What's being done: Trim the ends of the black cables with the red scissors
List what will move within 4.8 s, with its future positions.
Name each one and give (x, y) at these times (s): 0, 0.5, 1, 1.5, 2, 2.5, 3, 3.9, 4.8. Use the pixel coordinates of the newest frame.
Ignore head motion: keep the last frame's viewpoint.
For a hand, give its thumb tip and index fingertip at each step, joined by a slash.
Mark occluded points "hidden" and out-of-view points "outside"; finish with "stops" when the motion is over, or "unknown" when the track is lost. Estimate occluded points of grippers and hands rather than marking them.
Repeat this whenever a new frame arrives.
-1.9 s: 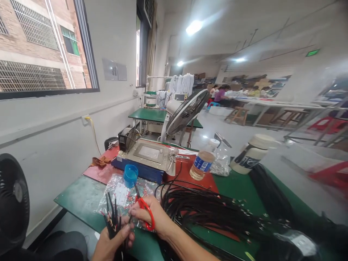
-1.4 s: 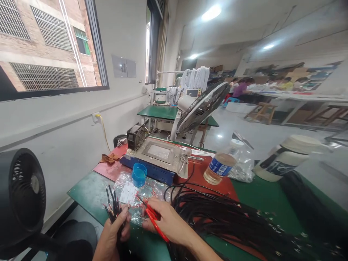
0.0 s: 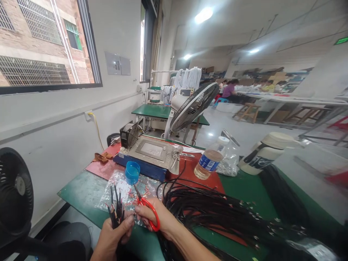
left hand: (134, 214)/(134, 222) (133, 215)/(133, 228) (131, 216)/(132, 227) (132, 215)/(133, 226) (130, 215)/(132, 222) (128, 216)/(130, 223) (128, 216)/(128, 215) (127, 215)/(128, 218) (131, 218)/(133, 224)

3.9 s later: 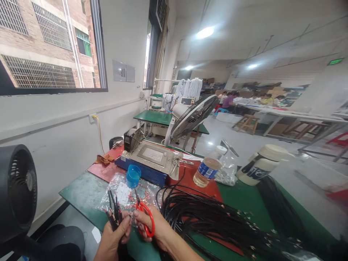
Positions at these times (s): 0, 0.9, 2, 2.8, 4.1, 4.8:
red-handled scissors: (143, 212) (144, 212) (143, 213) (144, 212) (131, 234) (145, 169)
bunch of black cables: (115, 218) (117, 219) (115, 220) (116, 219) hidden (113, 205)
single black cable: (130, 218) (133, 220) (132, 221) (132, 219) (125, 223) (143, 195)
left hand: (130, 215)/(129, 219) (133, 218)/(134, 224) stops
right hand: (136, 209)/(137, 222) (136, 210)/(136, 222) (134, 214)/(136, 224) (136, 209)/(137, 223) (131, 235)/(129, 234) (138, 168)/(142, 176)

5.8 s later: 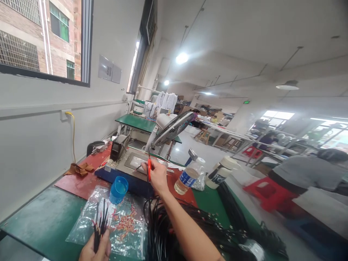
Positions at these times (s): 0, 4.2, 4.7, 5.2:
red-handled scissors: (149, 167) (148, 160) (152, 161) (139, 186)
single black cable: (148, 196) (147, 187) (149, 188) (129, 213)
right hand: (144, 162)/(146, 170) (147, 158)/(148, 162) (148, 158)/(148, 163) (133, 182)/(132, 186)

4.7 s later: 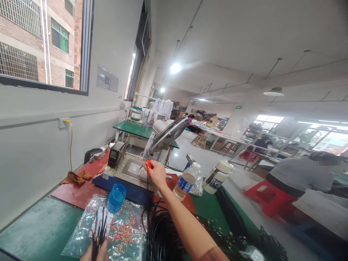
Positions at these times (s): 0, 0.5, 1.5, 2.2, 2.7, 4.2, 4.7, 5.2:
red-handled scissors: (149, 167) (136, 192) (133, 211) (118, 256) (121, 253) (127, 251) (164, 226) (228, 224)
bunch of black cables: hidden (95, 242) (76, 258) outside outside outside outside outside
single black cable: (147, 194) (127, 221) (120, 237) (89, 259) (100, 257) (100, 258) (155, 215) hidden
right hand: (145, 164)/(146, 169) (131, 189)/(130, 193) (126, 204)/(125, 208) (113, 257)/(116, 247) (122, 246)/(123, 247) (118, 251)/outside (158, 213)/(157, 222) (212, 215)/(213, 220)

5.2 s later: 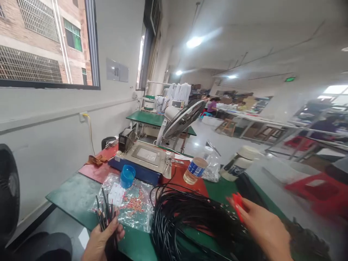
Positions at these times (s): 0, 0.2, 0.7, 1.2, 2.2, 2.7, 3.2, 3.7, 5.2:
red-handled scissors: (238, 205) (176, 206) (140, 208) (137, 213) (134, 218) (134, 217) (133, 216) (135, 217) (138, 220)
bunch of black cables: (106, 220) (109, 219) (114, 219) (108, 217) (102, 218) (102, 220) (101, 221) (103, 222) (104, 210)
single black cable: hidden (154, 194) (125, 218) (121, 217) (117, 216) (117, 218) (116, 218) (118, 219) (117, 211)
left hand: (122, 217)/(118, 212) (126, 220)/(122, 217) (130, 220)/(126, 226) (124, 214)/(124, 222) (120, 213)/(120, 217) (119, 215)/(118, 218) (118, 213)/(118, 228) (119, 215)/(121, 223) (121, 203)/(120, 210)
right hand: (220, 195)/(222, 200) (166, 201)/(166, 205) (129, 216)/(128, 217) (129, 216)/(136, 211) (132, 218)/(137, 217) (133, 216)/(137, 214) (132, 218)/(137, 214) (136, 211)/(138, 214) (129, 224)/(141, 222)

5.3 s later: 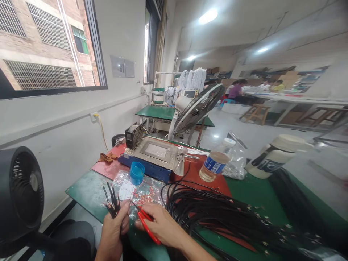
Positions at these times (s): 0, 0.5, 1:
red-handled scissors: (145, 220) (145, 218) (151, 205)
single black cable: (127, 209) (129, 206) (136, 206)
left hand: (129, 202)/(129, 208) (130, 202)/(130, 203) (134, 207)/(136, 204)
right hand: (136, 222)/(150, 223) (137, 223)/(151, 223) (142, 205)/(147, 217)

